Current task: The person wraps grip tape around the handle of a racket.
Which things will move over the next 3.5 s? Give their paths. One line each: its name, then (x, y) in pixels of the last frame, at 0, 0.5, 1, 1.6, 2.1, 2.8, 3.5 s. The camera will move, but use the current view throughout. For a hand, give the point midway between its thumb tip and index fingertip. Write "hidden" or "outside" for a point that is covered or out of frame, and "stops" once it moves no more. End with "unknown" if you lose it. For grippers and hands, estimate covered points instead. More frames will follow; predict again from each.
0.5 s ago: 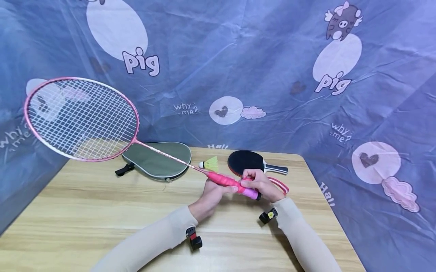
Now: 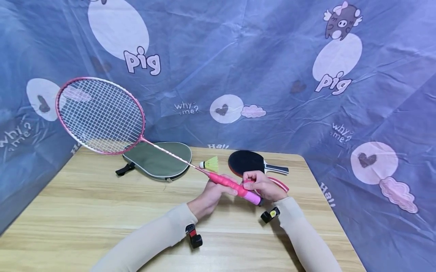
pink and white badminton racket: (142, 138) (133, 153) (132, 157) (138, 147) (141, 153) (134, 161) (134, 157)

